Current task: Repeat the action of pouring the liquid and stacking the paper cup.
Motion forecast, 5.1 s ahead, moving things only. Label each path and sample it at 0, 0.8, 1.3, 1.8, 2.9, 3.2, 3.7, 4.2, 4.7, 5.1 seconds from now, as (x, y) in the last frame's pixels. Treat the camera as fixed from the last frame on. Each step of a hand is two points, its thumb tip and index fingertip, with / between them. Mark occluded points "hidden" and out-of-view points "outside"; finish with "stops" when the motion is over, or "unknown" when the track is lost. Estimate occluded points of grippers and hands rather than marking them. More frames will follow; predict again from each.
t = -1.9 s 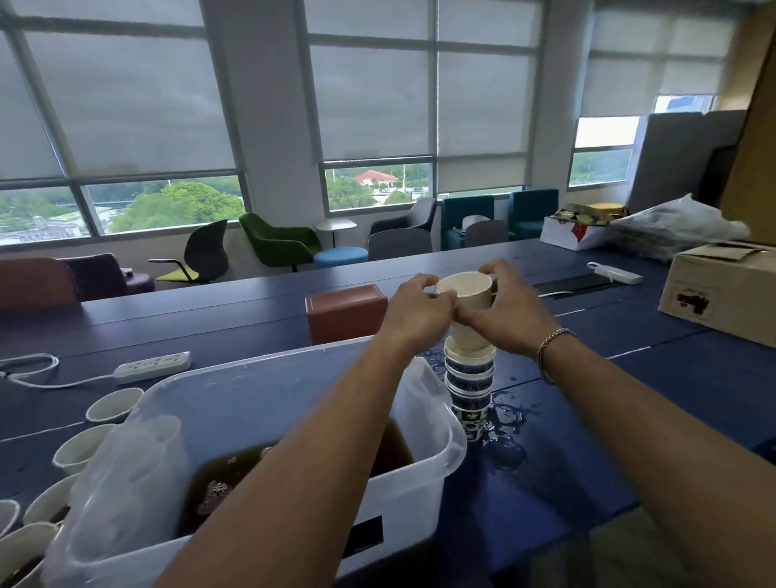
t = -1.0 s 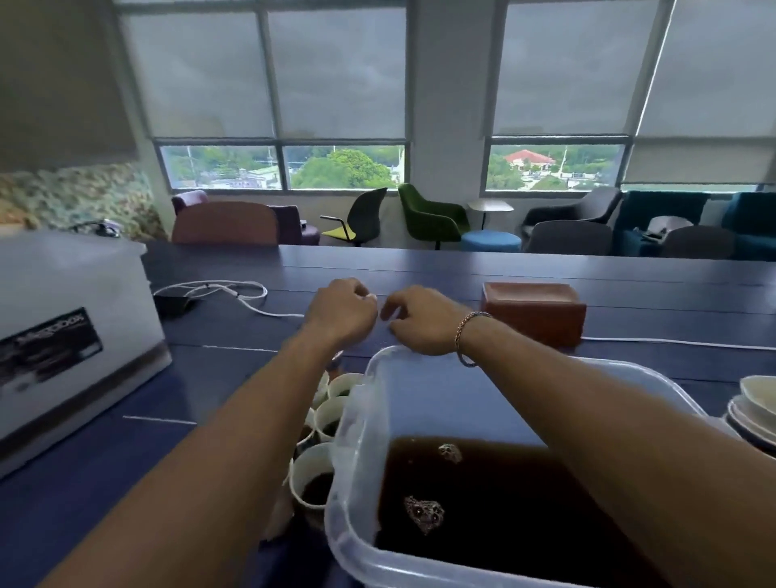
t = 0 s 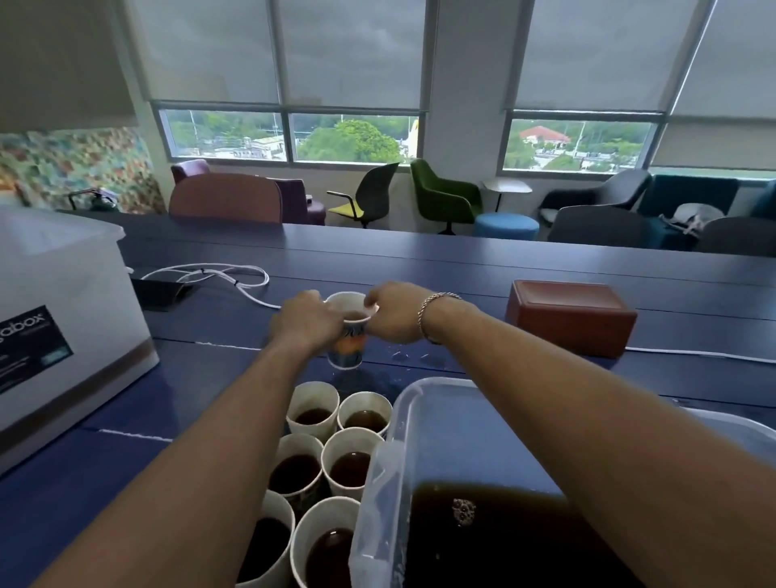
blue and orange paper cup: (348, 330) (757, 377) (762, 480) (715, 521) (725, 468) (729, 460) (725, 457) (719, 456) (710, 453) (709, 452)
left hand: (334, 304)/(324, 315) (609, 251)/(599, 286) (536, 382)/(523, 402) (537, 400)/(523, 375) (539, 404)/(518, 372) stops
right hand: (362, 322)/(367, 312) (611, 355)/(639, 280) (640, 461)/(657, 366) (650, 525)/(642, 428) (650, 480)/(671, 384) (654, 468)/(683, 373) (656, 469)/(685, 378) (657, 467)/(683, 372) (657, 464)/(680, 369) (661, 463)/(678, 362)

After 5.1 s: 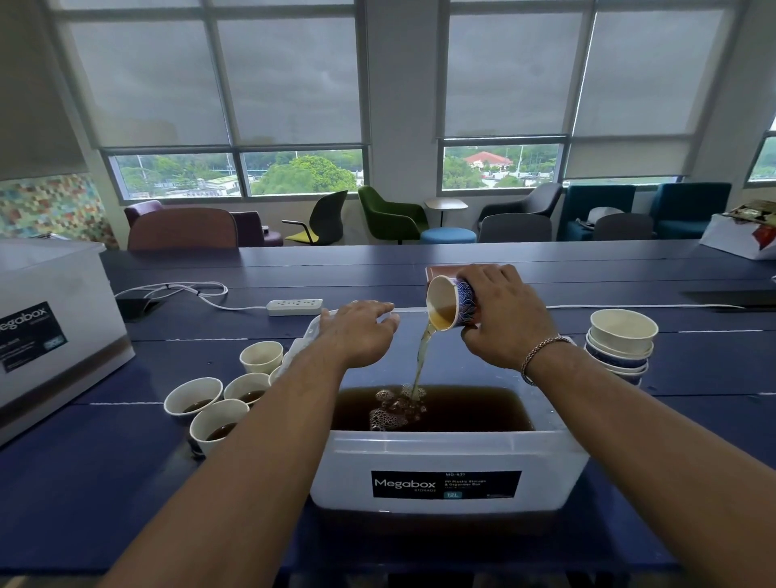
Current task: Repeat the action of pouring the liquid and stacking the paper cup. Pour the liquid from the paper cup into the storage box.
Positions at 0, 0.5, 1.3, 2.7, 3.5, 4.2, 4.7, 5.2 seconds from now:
blue and orange paper cup: (453, 302) (451, 292) (487, 278) (624, 322) stops
green and black patterned paper cup: hidden hidden hidden hidden (308, 363) (352, 271) (424, 277) (448, 312)
left hand: (395, 311)/(391, 301) (395, 311)/(392, 300) (463, 234)/(467, 250) (352, 249)/(337, 245) (303, 343)/(299, 351) (331, 255)/(326, 259) (408, 225)/(400, 253) (390, 300)/(392, 309)
right hand: (457, 328)/(458, 271) (463, 322)/(458, 262) (481, 304)/(507, 262) (361, 289)/(355, 280) (323, 324)/(323, 323) (353, 287)/(352, 262) (413, 295)/(416, 257) (436, 331)/(438, 292)

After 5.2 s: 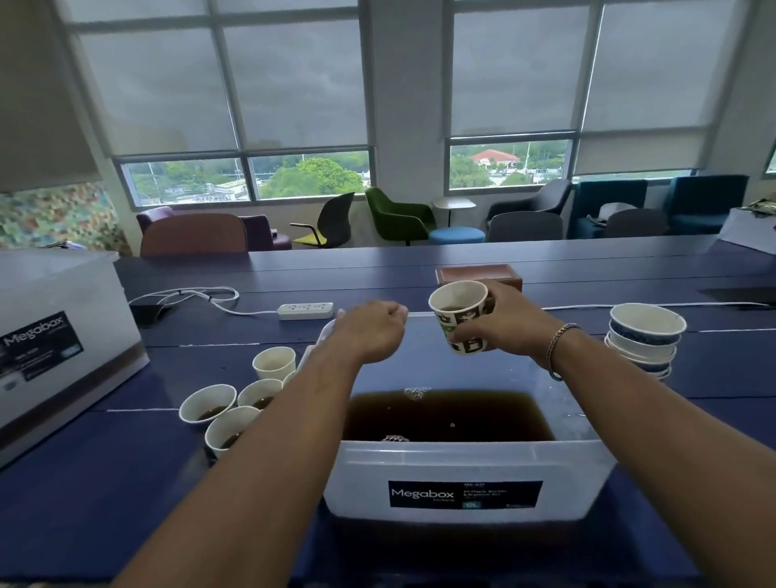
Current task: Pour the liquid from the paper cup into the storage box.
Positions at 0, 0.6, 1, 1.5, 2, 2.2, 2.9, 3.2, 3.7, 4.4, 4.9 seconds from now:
green and black patterned paper cup: (462, 316) (472, 343) (471, 347) (475, 337) (475, 321) (475, 318) (475, 317) (474, 316) (472, 316) (460, 309) (615, 263)
left hand: (402, 306)/(404, 314) (410, 320)/(410, 306) (409, 321)/(409, 307) (409, 323)/(408, 307) (409, 325)/(408, 307) (410, 325)/(408, 306) (410, 326)/(408, 306) (410, 327)/(408, 306) (410, 328)/(408, 306) (393, 331)/(411, 310) (580, 235)/(577, 241)
right hand: (450, 337)/(451, 297) (463, 366)/(468, 324) (470, 374)/(471, 330) (475, 362)/(477, 325) (473, 348)/(477, 298) (475, 345)/(479, 294) (481, 343)/(478, 292) (483, 342)/(478, 290) (482, 340)/(475, 285) (476, 333)/(462, 276) (584, 284)/(617, 233)

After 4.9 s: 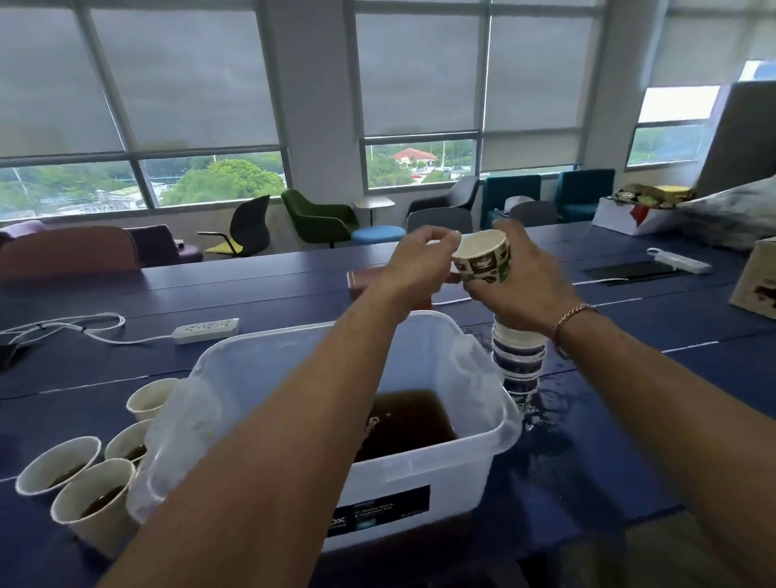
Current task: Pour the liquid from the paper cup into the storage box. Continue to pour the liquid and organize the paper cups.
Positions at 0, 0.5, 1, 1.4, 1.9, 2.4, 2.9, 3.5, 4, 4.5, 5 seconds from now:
green and black patterned paper cup: (483, 259) (520, 311) stops
white paper cup: (153, 400) (153, 400) (158, 399) (161, 398) (168, 368) (237, 278) (352, 315) (357, 340) (358, 347) (356, 353) (357, 334)
left hand: (455, 233)/(456, 238) (487, 245)/(472, 246) (240, 268)/(241, 274) (145, 370)/(132, 380) (134, 353)/(134, 354) (211, 278)/(204, 263) (287, 273)/(297, 301) (290, 344)/(288, 318) (283, 353)/(288, 317) stops
right hand: (464, 280)/(489, 229) (489, 286)/(528, 245) (260, 297)/(265, 292) (174, 345)/(181, 350) (204, 327)/(203, 328) (219, 294)/(247, 255) (334, 325)/(354, 284) (347, 362)/(356, 313) (359, 373)/(365, 332) (360, 378)/(361, 336) (356, 358)/(362, 312)

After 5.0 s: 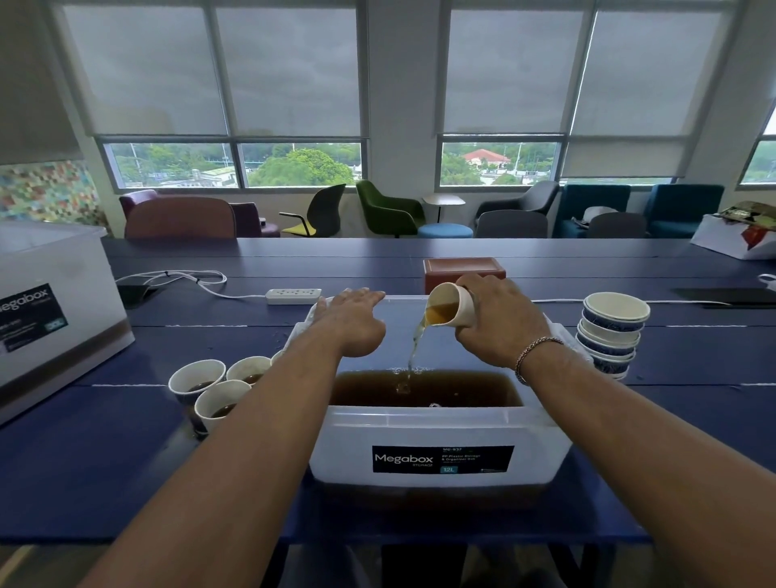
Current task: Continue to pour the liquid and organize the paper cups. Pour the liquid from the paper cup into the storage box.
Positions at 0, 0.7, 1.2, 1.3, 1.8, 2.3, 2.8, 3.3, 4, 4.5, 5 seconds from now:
white paper cup: (451, 306) (453, 302) (452, 300) (451, 300) (444, 291) (462, 283) (621, 250) (621, 298) stops
white paper cup: (289, 363) (289, 363) (289, 363) (289, 363) (289, 363) (289, 363) (289, 363) (289, 363) (289, 363) (294, 338) (327, 231)
left hand: (378, 320)/(381, 287) (378, 322)/(382, 286) (376, 322)/(382, 286) (376, 321)/(382, 286) (376, 322)/(382, 287) (422, 262)/(427, 273) (614, 224)/(601, 216) (500, 231)/(490, 229) (290, 338)/(294, 346) (273, 313)/(278, 316) (297, 212)/(302, 218)
right hand: (445, 329)/(455, 288) (453, 324)/(458, 278) (455, 322)/(457, 272) (455, 321)/(456, 272) (457, 323)/(450, 264) (457, 301)/(482, 261) (608, 247)/(652, 211) (497, 257)/(514, 237) (294, 309)/(297, 307) (298, 308)/(303, 301) (304, 260)/(334, 229)

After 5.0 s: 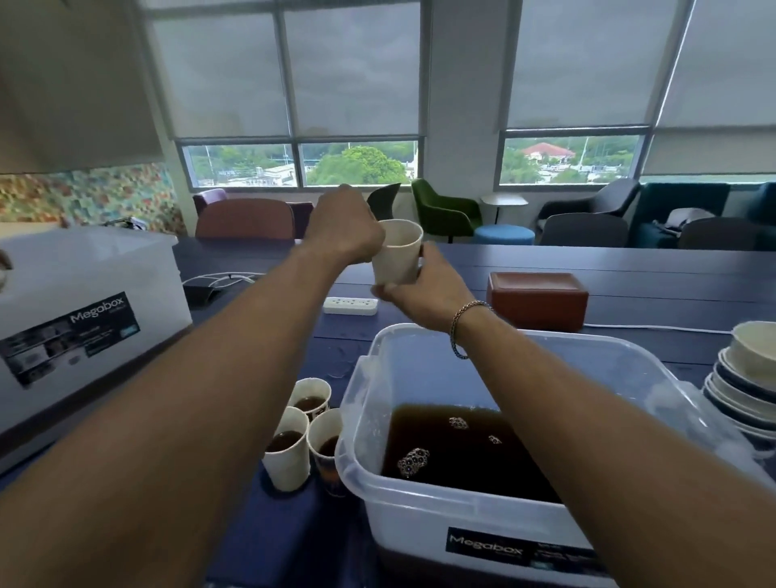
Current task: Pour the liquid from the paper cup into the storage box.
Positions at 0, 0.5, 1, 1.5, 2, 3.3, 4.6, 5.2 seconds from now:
white paper cup: (396, 253) (555, 316) (571, 358) (558, 375) (555, 384) (554, 358) (552, 353) (559, 344)
left hand: (365, 231)/(370, 237) (515, 276)/(525, 294) (454, 340)/(457, 320) (457, 353)/(466, 329) (461, 358)/(465, 330) (463, 360)/(462, 329) (463, 364)/(464, 333) (462, 366)/(467, 336)
right hand: (371, 287)/(404, 251) (525, 331)/(553, 284) (542, 372)/(554, 336) (549, 403)/(557, 354) (551, 417)/(552, 372) (548, 386)/(562, 334) (554, 381)/(562, 317) (577, 375)/(570, 311)

